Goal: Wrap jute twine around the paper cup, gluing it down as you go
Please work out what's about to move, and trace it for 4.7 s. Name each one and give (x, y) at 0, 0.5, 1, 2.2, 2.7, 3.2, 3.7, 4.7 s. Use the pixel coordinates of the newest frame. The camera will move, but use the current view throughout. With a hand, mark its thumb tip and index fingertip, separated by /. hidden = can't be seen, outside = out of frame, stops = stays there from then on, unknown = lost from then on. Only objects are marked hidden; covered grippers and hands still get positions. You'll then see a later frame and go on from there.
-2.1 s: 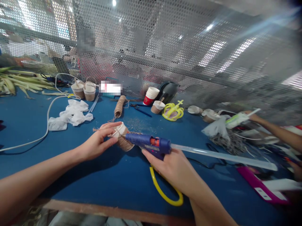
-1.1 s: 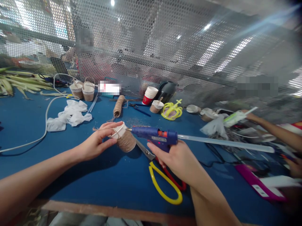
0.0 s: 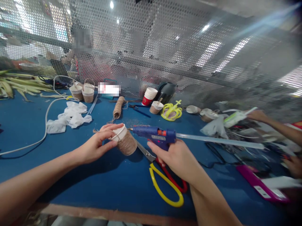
twine-wrapped paper cup: (126, 141) (124, 138) (123, 142) (127, 152) (129, 153) (129, 149) (123, 151) (119, 151)
blue hot glue gun: (157, 136) (153, 121) (143, 124) stops
jute twine strand: (110, 124) (110, 124) (109, 125) (129, 127) (130, 128) (129, 125) (125, 127) (121, 129)
left hand: (118, 141)/(118, 145) (116, 139)/(117, 141) (117, 142)/(118, 143) (120, 148)/(120, 152) (118, 150)/(117, 155) (120, 157)/(124, 149) (123, 153)/(125, 146) (121, 148)/(120, 151)
right hand: (149, 143)/(158, 157) (149, 126)/(150, 130) (139, 121)/(143, 124) (133, 131)/(134, 133) (134, 132)/(135, 137) (136, 131)/(136, 136) (128, 138)/(128, 142) (123, 143)/(121, 143)

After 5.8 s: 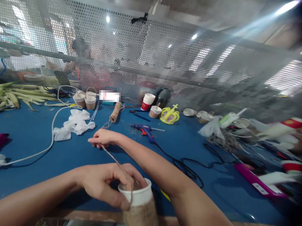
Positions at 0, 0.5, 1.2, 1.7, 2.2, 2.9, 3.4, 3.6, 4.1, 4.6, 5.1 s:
twine-wrapped paper cup: (139, 205) (134, 159) (129, 152) (127, 149) (125, 145) (123, 145) (125, 144) stops
blue hot glue gun: (146, 130) (145, 130) (148, 125) (157, 130) (151, 145) (148, 150) (152, 146) (151, 148) (152, 147) (152, 149) (155, 144)
jute twine strand: (115, 160) (116, 138) (116, 133) (114, 131) (114, 128) (113, 128) (114, 128) stops
left hand: (130, 209)/(124, 205) (128, 158)/(125, 163) (126, 151)/(121, 156) (123, 148)/(120, 152) (120, 144)/(118, 147) (120, 145)/(122, 144) (121, 145)/(120, 147) stops
right hand: (89, 141)/(96, 146) (145, 130)/(147, 129) (149, 133)/(149, 134) (151, 141)/(146, 139) (144, 152)/(142, 152) (143, 155)/(139, 153) (146, 153)/(141, 154) (145, 154)/(142, 153) (146, 153)/(143, 154) (147, 153)/(144, 154) (148, 149)/(147, 153)

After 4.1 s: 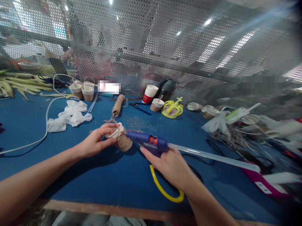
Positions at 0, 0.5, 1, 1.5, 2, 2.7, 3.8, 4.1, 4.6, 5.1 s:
blue hot glue gun: (150, 142) (149, 144) (153, 139) (153, 139) (149, 145) (154, 140) (150, 144) (152, 138) (147, 125) (142, 131)
right hand: (144, 148)/(141, 148) (145, 148)/(142, 148) (146, 144)/(145, 147) (146, 144)/(145, 148) (143, 150)/(138, 148) (144, 147)/(147, 153) (142, 150)/(148, 159) (142, 146)/(147, 155) (141, 127)/(143, 130) (142, 126)/(146, 140)

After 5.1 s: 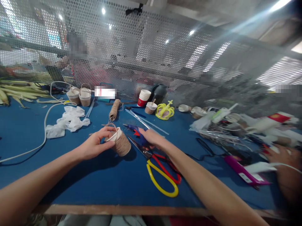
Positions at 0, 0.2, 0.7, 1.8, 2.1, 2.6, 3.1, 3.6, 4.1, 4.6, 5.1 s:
twine-wrapped paper cup: (121, 143) (121, 142) (121, 142) (123, 153) (122, 150) (125, 155) (124, 150) (125, 150) stops
blue hot glue gun: (138, 132) (131, 127) stops
bunch of clear glue sticks: (137, 117) (138, 117) (138, 115) (90, 117) stops
jute twine strand: (110, 124) (111, 124) (111, 123) (113, 129) (113, 128) (114, 130) (122, 128) (123, 129) (123, 130) (124, 130) (124, 127)
left hand: (114, 141)/(111, 145) (115, 142)/(112, 145) (115, 141)/(112, 145) (118, 149)/(114, 152) (118, 148)/(114, 152) (119, 150)/(119, 153) (119, 146)/(113, 151) (118, 147)/(114, 152) (118, 148)/(114, 153) (118, 149)/(113, 155) (118, 147)/(114, 153)
right hand: (138, 128)/(142, 141) (145, 123)/(148, 126) (145, 119)/(147, 117) (94, 101)/(93, 102) (123, 110)/(124, 112) (118, 135)/(117, 137) (128, 132)/(130, 134) (130, 133)/(133, 137) (130, 133)/(132, 138) (130, 133)/(132, 137) (131, 131)/(132, 139)

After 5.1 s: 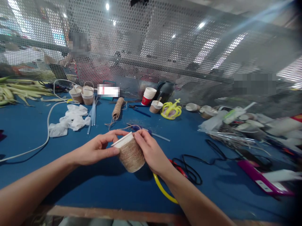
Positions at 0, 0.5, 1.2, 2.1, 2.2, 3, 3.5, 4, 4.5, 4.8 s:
twine-wrapped paper cup: (130, 153) (132, 149) (126, 153) (125, 153) (124, 152) (128, 153) (130, 157) (136, 168) (137, 163) (136, 159)
blue hot glue gun: (142, 129) (142, 129) (142, 129) (142, 129) (142, 129) (142, 129) (142, 129) (142, 129) (142, 129) (144, 135)
jute twine strand: (127, 127) (130, 126) (123, 131) (122, 132) (122, 131) (120, 132) (121, 130) (112, 136) (115, 135) (115, 134)
left hand: (121, 149)/(116, 155) (117, 162)/(123, 140) (126, 156)/(123, 155) (126, 158)/(124, 154) (126, 156)/(124, 154) (123, 153)/(120, 156) (126, 155)/(120, 156) (127, 166)/(126, 169) (126, 162)/(119, 166) (126, 160)/(118, 164)
right hand: (135, 132)/(136, 140) (138, 129)/(139, 137) (131, 140)/(132, 144) (129, 140)/(129, 142) (128, 142)/(129, 145) (130, 139)/(130, 143) (132, 137)/(134, 142) (108, 139)/(110, 141) (155, 130)/(154, 131) (139, 137)/(150, 143)

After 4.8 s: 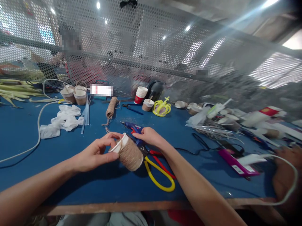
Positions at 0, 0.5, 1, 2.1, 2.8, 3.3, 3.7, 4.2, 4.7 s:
twine-wrapped paper cup: (129, 153) (124, 143) (121, 139) (119, 136) (120, 137) (122, 139) stops
blue hot glue gun: (135, 130) (151, 117) (144, 131) (141, 133) (143, 134) (146, 133) (143, 137) (141, 138) (145, 134)
jute twine strand: (109, 131) (106, 127) (107, 124) stops
left hand: (120, 154)/(113, 159) (117, 144)/(112, 147) (116, 138)/(112, 143) (113, 139)/(113, 142) (114, 140)/(113, 143) (114, 141)/(112, 144) (114, 141)/(115, 143) (113, 141)/(114, 142) (113, 141)/(111, 144)
right hand: (133, 134)/(143, 139) (146, 127)/(142, 127) (141, 142)/(142, 148) (142, 142)/(140, 147) (144, 142)/(140, 148) (147, 143)/(142, 147) (145, 145)/(139, 151) (144, 145)/(139, 150) (147, 143)/(142, 147)

